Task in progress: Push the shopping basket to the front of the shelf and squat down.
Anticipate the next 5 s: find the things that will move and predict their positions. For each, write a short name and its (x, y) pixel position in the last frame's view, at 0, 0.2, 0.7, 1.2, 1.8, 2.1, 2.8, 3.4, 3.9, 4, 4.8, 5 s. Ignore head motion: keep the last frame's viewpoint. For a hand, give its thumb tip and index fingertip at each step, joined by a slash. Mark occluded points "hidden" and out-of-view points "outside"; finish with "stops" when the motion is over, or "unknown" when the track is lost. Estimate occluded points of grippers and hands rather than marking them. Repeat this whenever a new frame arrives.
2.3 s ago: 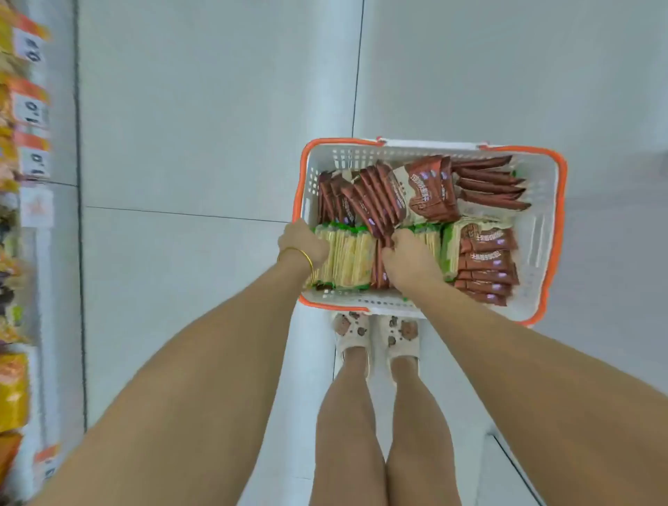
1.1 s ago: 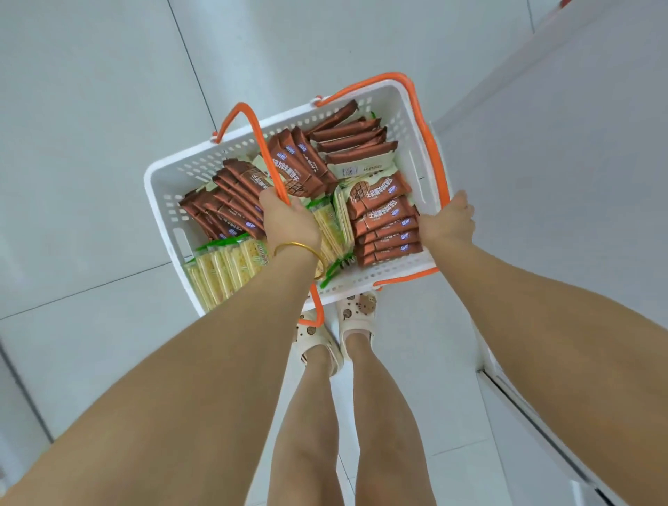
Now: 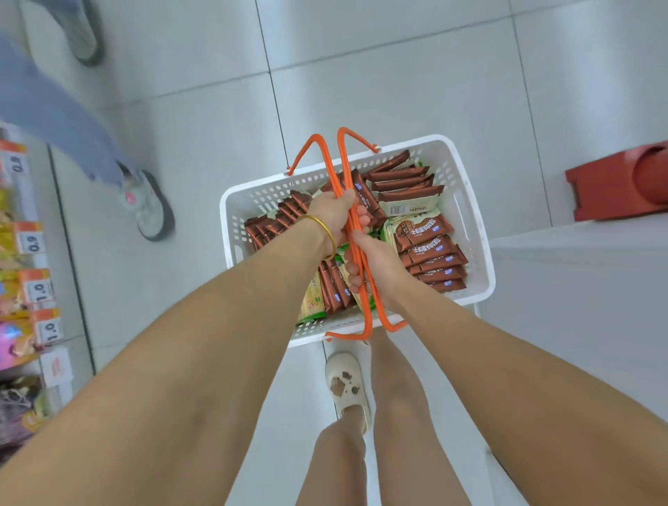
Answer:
white shopping basket with orange handles: (357, 240) (339, 79) outside outside outside hidden outside outside outside outside outside outside
left hand: (352, 193)/(357, 201) (337, 76)/(342, 83) outside outside outside outside outside outside outside outside outside outside
right hand: (350, 231)/(346, 259) (336, 116)/(333, 144) outside outside outside outside outside outside outside outside outside outside

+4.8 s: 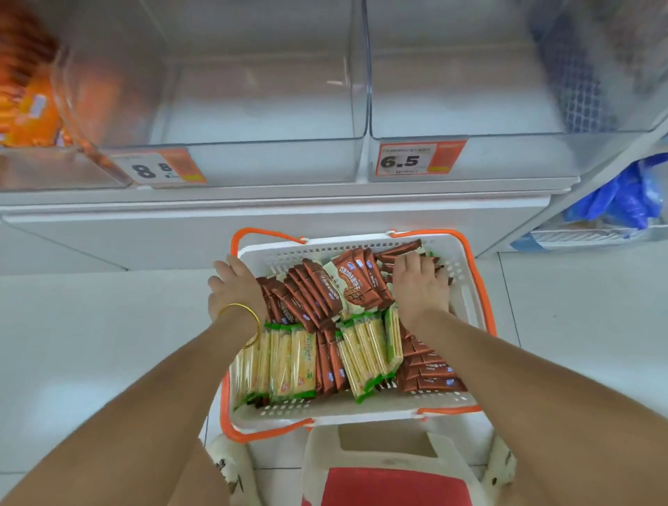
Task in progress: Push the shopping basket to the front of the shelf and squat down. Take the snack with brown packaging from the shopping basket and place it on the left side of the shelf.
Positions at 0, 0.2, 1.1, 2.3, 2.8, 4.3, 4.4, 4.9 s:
brown wafer snack pack: hidden hidden hidden hidden hidden (170, 130) (180, 87) (194, 67)
clear plastic bin with 8.8 price tag: (230, 94) (230, 94) (225, 95) (228, 130) stops
clear plastic bin with 6.5 price tag: (491, 89) (491, 89) (508, 73) (503, 71) stops
left hand: (246, 295)/(224, 258) (273, 267)/(262, 238) (292, 137)/(307, 136) (330, 254)/(345, 238) (352, 271)/(362, 265) (84, 137)/(35, 108) (98, 126)/(88, 103) (178, 161)/(179, 189)
right hand: (410, 295)/(404, 253) (389, 274)/(377, 243) (394, 137)/(390, 130) (431, 226)/(415, 208) (414, 288)/(411, 272) (192, 138)/(203, 120) (185, 86)/(196, 68) (202, 64)/(217, 50)

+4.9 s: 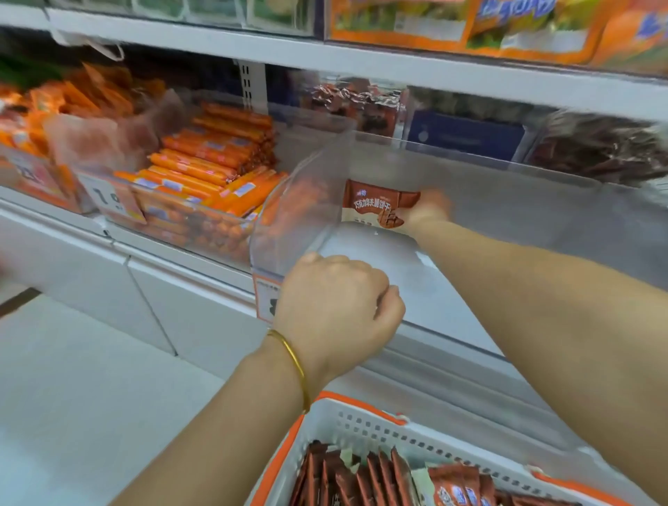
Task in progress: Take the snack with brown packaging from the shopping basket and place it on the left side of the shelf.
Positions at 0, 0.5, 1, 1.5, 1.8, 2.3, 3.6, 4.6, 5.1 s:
brown wafer snack pack: hidden hidden hidden hidden hidden outside (381, 207) (394, 220) (394, 220)
left hand: (388, 281)/(357, 310) (384, 280)/(361, 313) (447, 380)/(441, 358) outside outside outside (358, 273)/(347, 292) outside/(464, 501) outside
right hand: (392, 206)/(407, 201) (396, 210)/(431, 208) outside outside outside outside/(545, 494) (385, 214)/(406, 208) outside outside

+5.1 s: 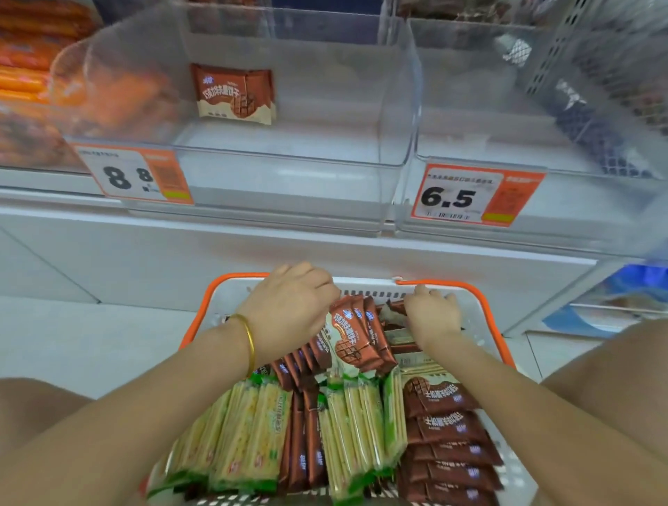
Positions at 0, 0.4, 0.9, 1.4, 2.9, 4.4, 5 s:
brown wafer snack pack: (397, 311) (358, 297) (253, 126) (241, 102) (225, 99) (225, 99) hidden
brown wafer snack pack: hidden hidden (401, 304) (401, 304) (401, 306) (237, 103) (224, 105)
left hand: (319, 314)/(328, 303) (338, 329)/(347, 290) (173, 105)/(162, 67) (160, 114)/(149, 155) (315, 300)/(319, 297) (155, 113)/(168, 155) (156, 114)/(162, 156)
right hand: (414, 314)/(412, 306) (349, 280)/(350, 297) (240, 128)/(264, 93) (239, 101)/(258, 81) (426, 328)/(418, 316) (234, 108)/(245, 88) (234, 106)/(260, 47)

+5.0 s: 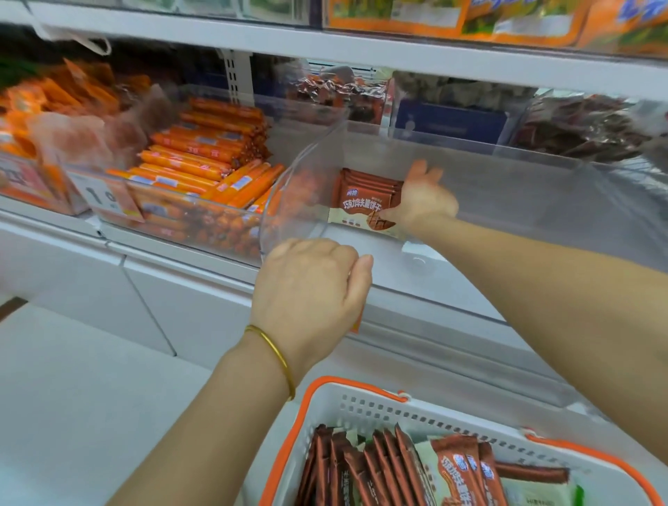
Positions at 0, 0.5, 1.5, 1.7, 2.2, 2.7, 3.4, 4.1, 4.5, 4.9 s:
brown wafer snack pack: (451, 475) (451, 475) (490, 461) (485, 389) (388, 215) (364, 211) (391, 230) stops
brown wafer snack pack: hidden hidden (452, 485) (452, 485) (452, 485) (452, 485) (452, 485) (450, 479) (472, 447) (453, 201)
left hand: (363, 251)/(344, 283) (479, 402)/(451, 408) (526, 457)/(498, 406) (480, 374)/(478, 359) (382, 255)/(365, 277) (379, 258)/(360, 292) (469, 409)/(454, 395) (449, 453)/(446, 429) (471, 414)/(465, 396) (370, 201)/(355, 187)
right hand: (380, 213)/(417, 165) (530, 438)/(538, 428) (551, 505)/outside (596, 488)/(553, 425) (405, 224)/(415, 210) (385, 218)/(404, 213) (502, 460)/(522, 478) (470, 496)/(489, 496) (532, 490)/(514, 457) (476, 232)/(488, 209)

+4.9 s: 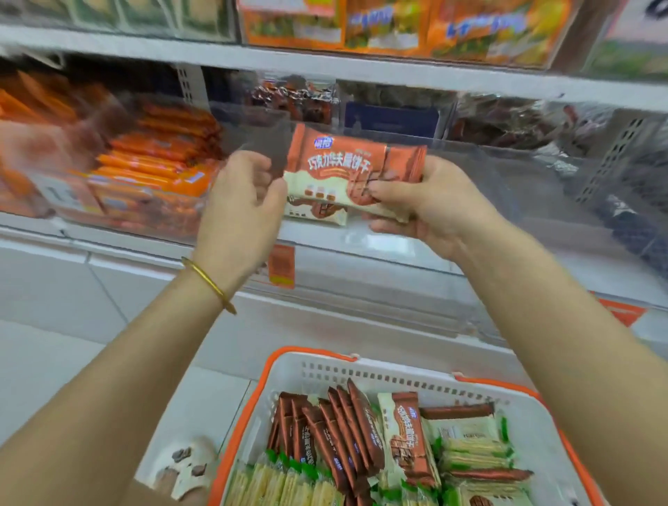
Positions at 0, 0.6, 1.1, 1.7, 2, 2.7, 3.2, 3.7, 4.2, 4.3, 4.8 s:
brown wafer snack pack: (353, 173) (311, 199) (307, 199) (317, 209) (317, 209) (317, 209) (317, 209) hidden hidden hidden hidden
brown wafer snack pack: (407, 438) (407, 438) (407, 438) (402, 428) (395, 426) (393, 387) (336, 182) (308, 206) stops
left hand: (283, 174)/(275, 166) (299, 218)/(292, 245) (302, 218)/(294, 234) (365, 365)/(363, 359) (366, 367)/(361, 360) (391, 352)/(387, 335) (280, 200)/(275, 193) (289, 219)/(289, 238) (295, 216)/(297, 220) (319, 226)/(320, 224) (410, 388)/(412, 378)
right hand: (365, 194)/(370, 175) (316, 207)/(335, 205) (329, 195)/(344, 188) (412, 424)/(415, 414) (391, 435)/(414, 422) (395, 389)/(399, 364) (352, 186)/(361, 172) (319, 213)/(335, 206) (333, 192)/(346, 179) (352, 178)/(370, 163) (495, 429)/(487, 429)

